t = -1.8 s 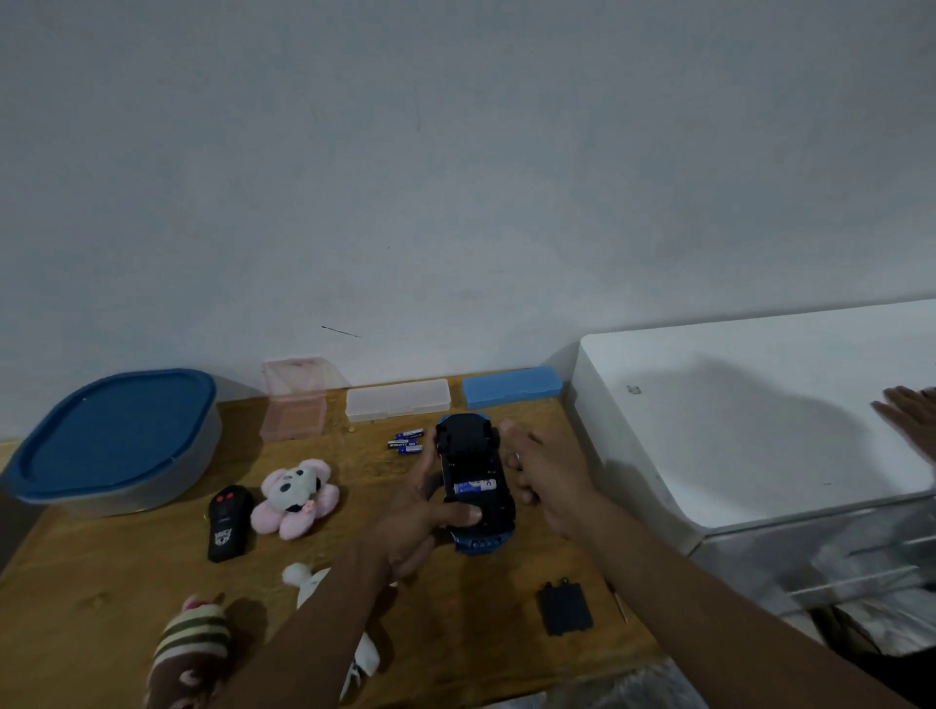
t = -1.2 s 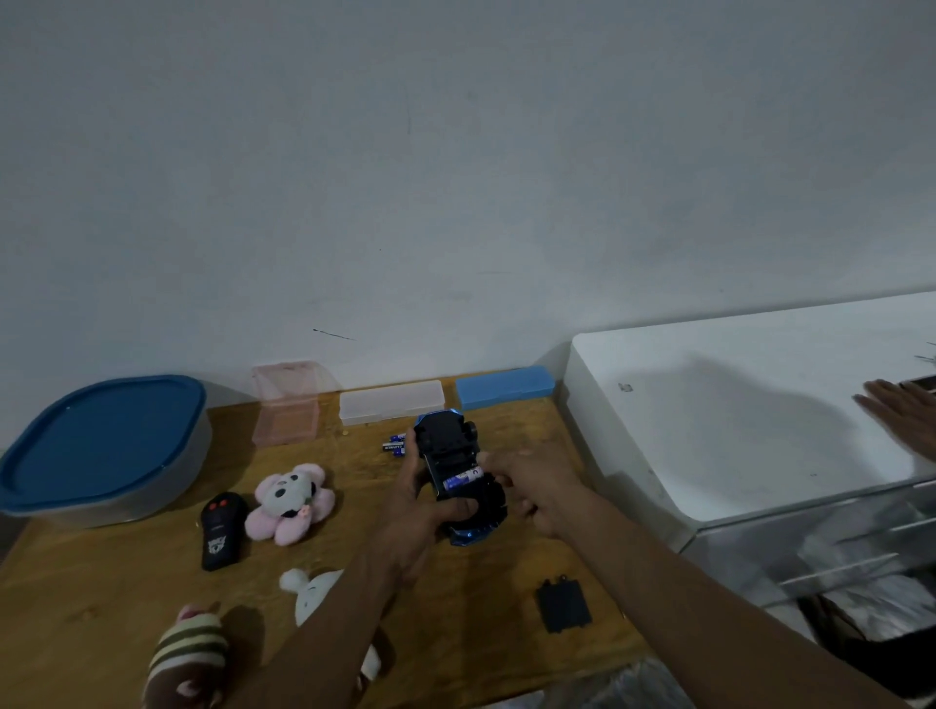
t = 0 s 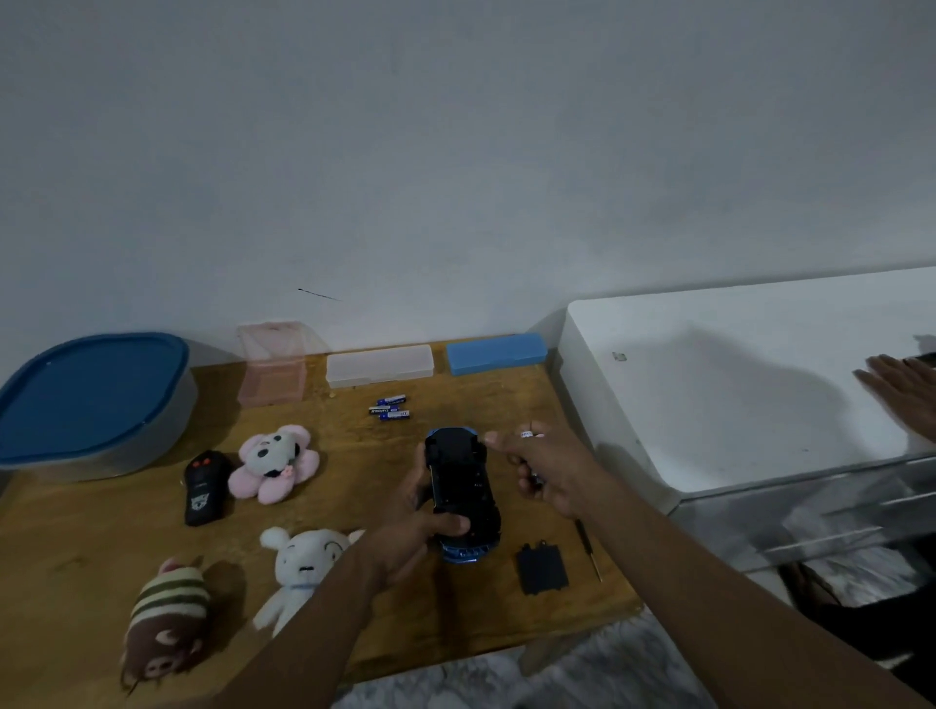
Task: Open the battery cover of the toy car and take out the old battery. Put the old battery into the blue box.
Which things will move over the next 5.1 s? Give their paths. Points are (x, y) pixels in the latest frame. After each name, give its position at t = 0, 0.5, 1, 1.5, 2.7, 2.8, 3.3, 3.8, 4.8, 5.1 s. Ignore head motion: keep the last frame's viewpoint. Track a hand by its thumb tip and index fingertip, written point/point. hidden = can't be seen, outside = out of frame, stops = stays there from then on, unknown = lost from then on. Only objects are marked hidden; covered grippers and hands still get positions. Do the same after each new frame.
blue and black toy car: (461, 493) (467, 521) stops
old blue and white batteries: (531, 446) (546, 503) (545, 496) (543, 455) (548, 354) (548, 355) (546, 360) (545, 357) (488, 338) (503, 339)
left hand: (467, 533)/(438, 444) (486, 556)/(472, 491) (457, 549)/(441, 521) (421, 445)/(427, 427) (488, 360)/(487, 334) (486, 359)/(485, 335) (492, 351)/(491, 332) (494, 346)/(495, 338) (489, 319)/(491, 314) (489, 331)/(492, 323)
right hand: (486, 439)/(507, 440) (515, 480)/(514, 482) (519, 502)/(535, 515) (527, 456)/(538, 456) (531, 355)/(540, 352) (530, 356)/(540, 353) (532, 361)/(539, 360) (532, 357)/(537, 358) (505, 347)/(501, 337) (524, 339)/(524, 332)

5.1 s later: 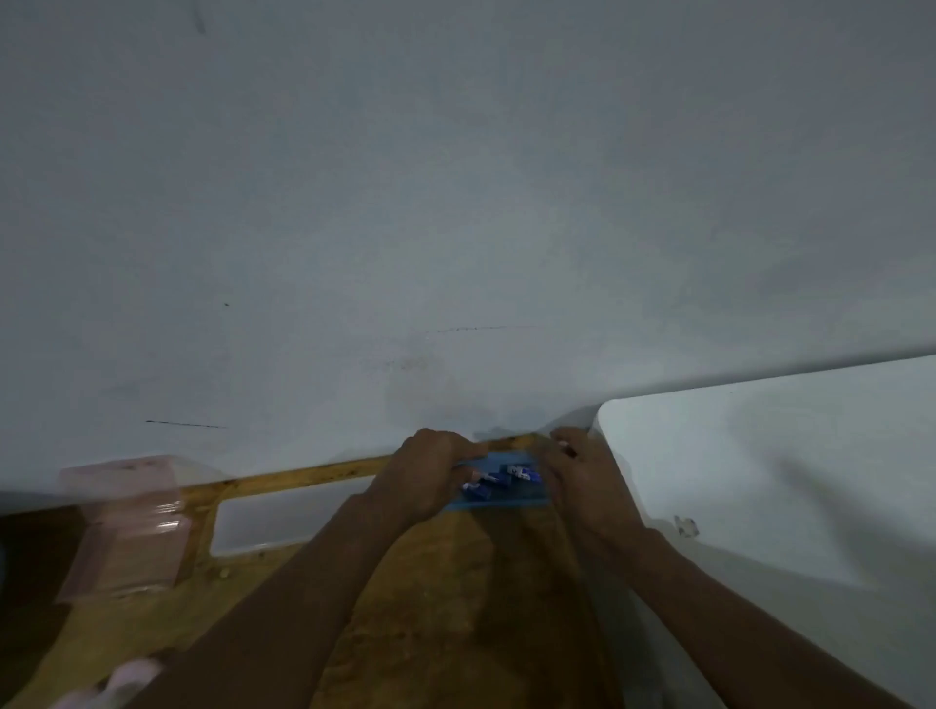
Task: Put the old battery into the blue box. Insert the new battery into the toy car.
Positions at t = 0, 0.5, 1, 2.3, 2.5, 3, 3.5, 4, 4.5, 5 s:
blue and black toy car: outside outside outside outside outside outside (351, 703) (275, 638) (263, 587) (283, 578)
blue plastic box: (496, 481) (477, 478) stops
new blue AA batteries: (311, 605) (311, 605) (311, 605) (311, 605) (311, 605) (311, 605) (311, 605) (311, 605) (306, 601) (331, 644)
left hand: (476, 469)/(482, 445) (418, 493)/(419, 483) (419, 500)/(418, 488) outside outside outside outside outside/(136, 670) outside/(115, 576) (170, 698)/(122, 565)
right hand: (533, 475)/(532, 454) (541, 481)/(541, 473) (540, 484)/(540, 477) outside outside outside outside (252, 692)/(247, 694) (286, 647)/(274, 594) (297, 622)/(305, 583)

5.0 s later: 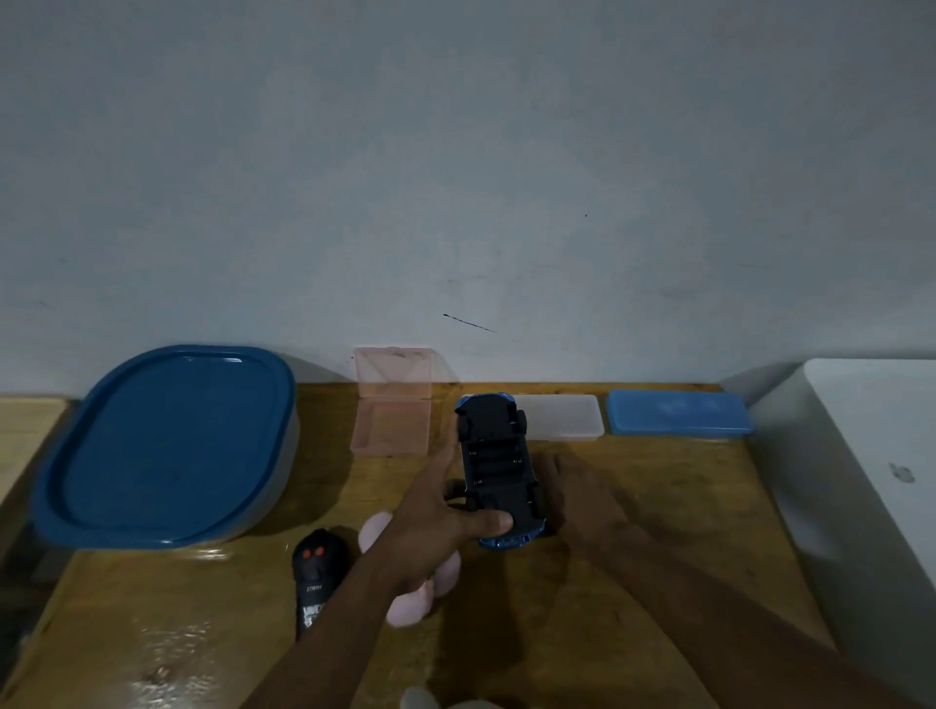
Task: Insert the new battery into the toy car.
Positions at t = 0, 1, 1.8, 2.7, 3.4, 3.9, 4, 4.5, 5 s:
blue and black toy car: (499, 469) (622, 624) (616, 683) (636, 681) (638, 676) (646, 676) (642, 672) (644, 672) (635, 667)
new blue AA batteries: (591, 512) (726, 602) (696, 627) (637, 597) (757, 618) (722, 644) (716, 642) (686, 656) hidden
left hand: (510, 518)/(473, 415) (663, 706)/(571, 544) outside/(561, 581) outside/(587, 580) outside/(594, 579) outside/(594, 575) outside/(592, 575) outside/(595, 569) outside/(591, 572)
right hand: (529, 501)/(530, 472) (719, 563)/(693, 570) (679, 632)/(668, 628) (646, 600)/(639, 548) (722, 615)/(732, 664) (718, 606)/(698, 611) (714, 603)/(699, 611) (646, 654)/(636, 632) (626, 647)/(584, 598)

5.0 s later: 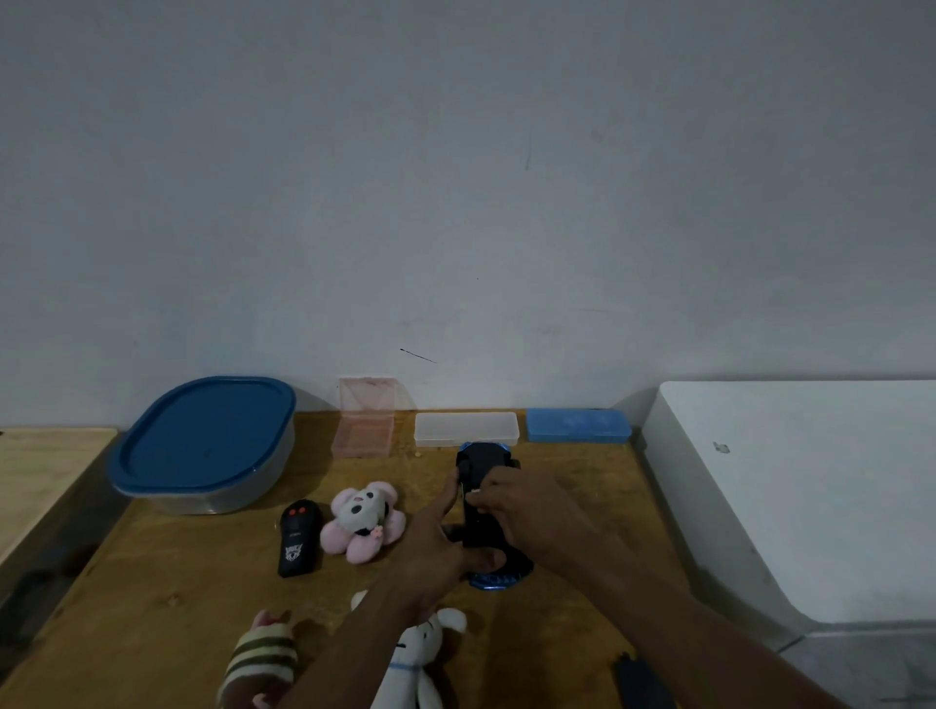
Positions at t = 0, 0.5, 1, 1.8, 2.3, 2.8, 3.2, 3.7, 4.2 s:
blue and black toy car: (490, 516) (497, 532) (494, 530) (479, 494) (481, 496) (478, 493) (478, 493) (489, 499) (502, 502)
new blue AA batteries: hidden hidden hidden (478, 479) (484, 473) (480, 476) (475, 482) (480, 490) (498, 496)
left hand: (503, 561)/(468, 468) (501, 581)/(474, 486) (501, 578)/(470, 488) (488, 540)/(452, 458) (490, 541)/(455, 461) (487, 541)/(451, 457) (487, 539)/(448, 457) (495, 544)/(461, 455) (511, 553)/(477, 464)
right hand: (484, 504)/(463, 483) (499, 530)/(477, 512) (489, 515)/(471, 506) (487, 446)/(481, 456) (490, 459)/(485, 441) (490, 449)/(493, 442) (488, 477)/(494, 476) (484, 489)/(493, 477) (515, 480)/(527, 483)

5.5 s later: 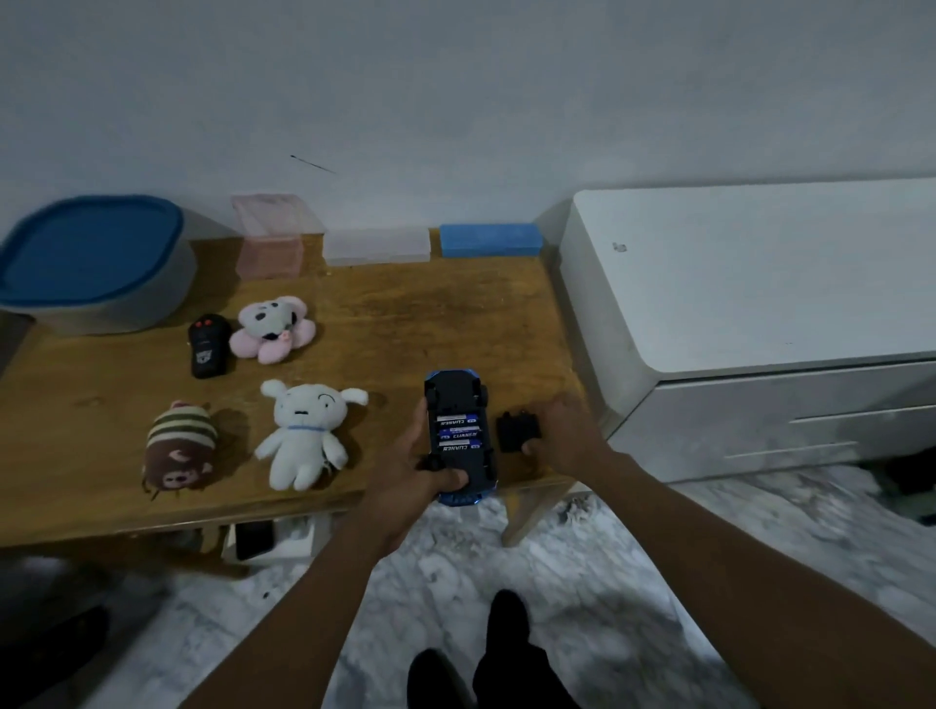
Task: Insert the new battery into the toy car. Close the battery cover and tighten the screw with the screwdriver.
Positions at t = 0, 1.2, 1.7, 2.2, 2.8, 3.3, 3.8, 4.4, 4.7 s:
blue and black toy car: (459, 436) (456, 348) (441, 349) (446, 351) (456, 362) (456, 360) (456, 364) (462, 371) (480, 383)
new blue AA batteries: (458, 433) (445, 354) hidden hidden hidden hidden hidden hidden hidden
black battery cover: (516, 430) (465, 326) (436, 336) (441, 338) (452, 350) (451, 348) (452, 354) (460, 364) (480, 375)
left hand: (465, 483)/(437, 394) (458, 397)/(432, 306) (445, 400)/(413, 310) (449, 401)/(420, 310) (457, 412)/(430, 321) (458, 409)/(431, 316) (458, 412)/(430, 324) (451, 385)/(436, 327) (474, 394)/(455, 340)
right hand: (523, 450)/(526, 419) (490, 326)/(489, 315) (465, 331)/(466, 322) (472, 332)/(471, 324) (480, 343)/(478, 337) (483, 343)/(480, 336) (471, 346)/(475, 341) (483, 361)/(510, 328) (507, 368)/(527, 347)

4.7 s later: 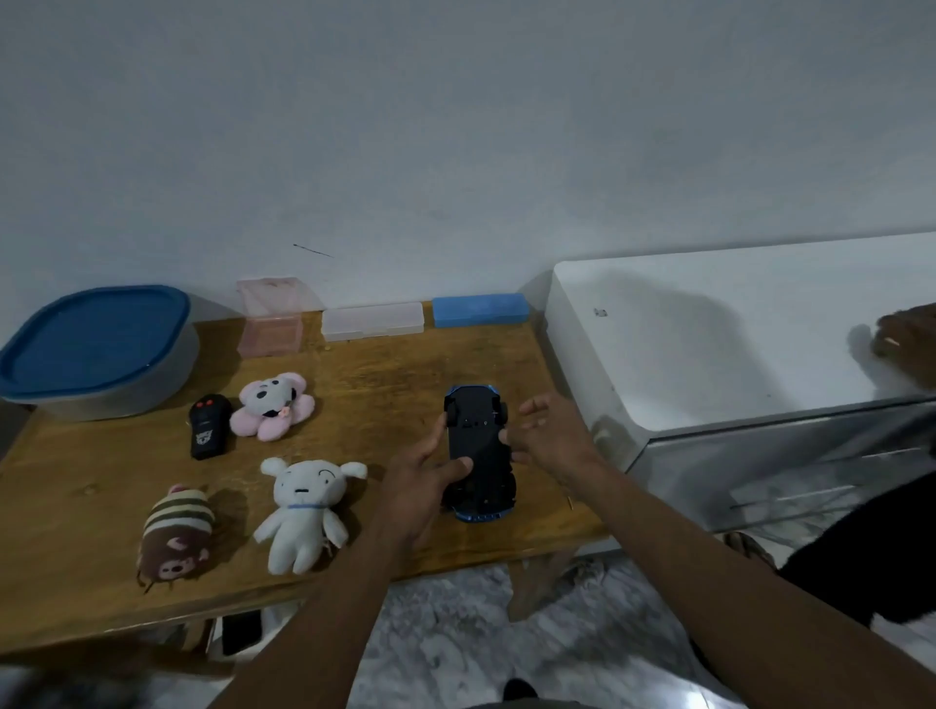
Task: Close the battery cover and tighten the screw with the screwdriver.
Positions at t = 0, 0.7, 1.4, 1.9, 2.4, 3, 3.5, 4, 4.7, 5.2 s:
blue and black toy car: (477, 452) (487, 464) (465, 403) (454, 400) (451, 406) (455, 416) stops
black battery cover: (477, 446) (487, 459) (464, 396) (453, 393) (451, 399) (455, 408) stops
small black screwdriver: (567, 501) (563, 458) (508, 322) (474, 322) (467, 332) (469, 332) (463, 338) (458, 337) (457, 336) (459, 329)
left hand: (472, 463)/(450, 410) (483, 473)/(455, 425) (456, 410)/(433, 360) (445, 407)/(424, 353) (443, 414)/(421, 357) (446, 424)/(429, 368) stops
right hand: (502, 436)/(519, 414) (567, 474)/(568, 474) (501, 330)/(511, 313) (476, 330)/(483, 321) (469, 339)/(478, 332) (462, 334)/(462, 326) (463, 349)/(467, 339) (459, 350)/(460, 342) (459, 348)/(455, 331) (462, 341)/(454, 322)

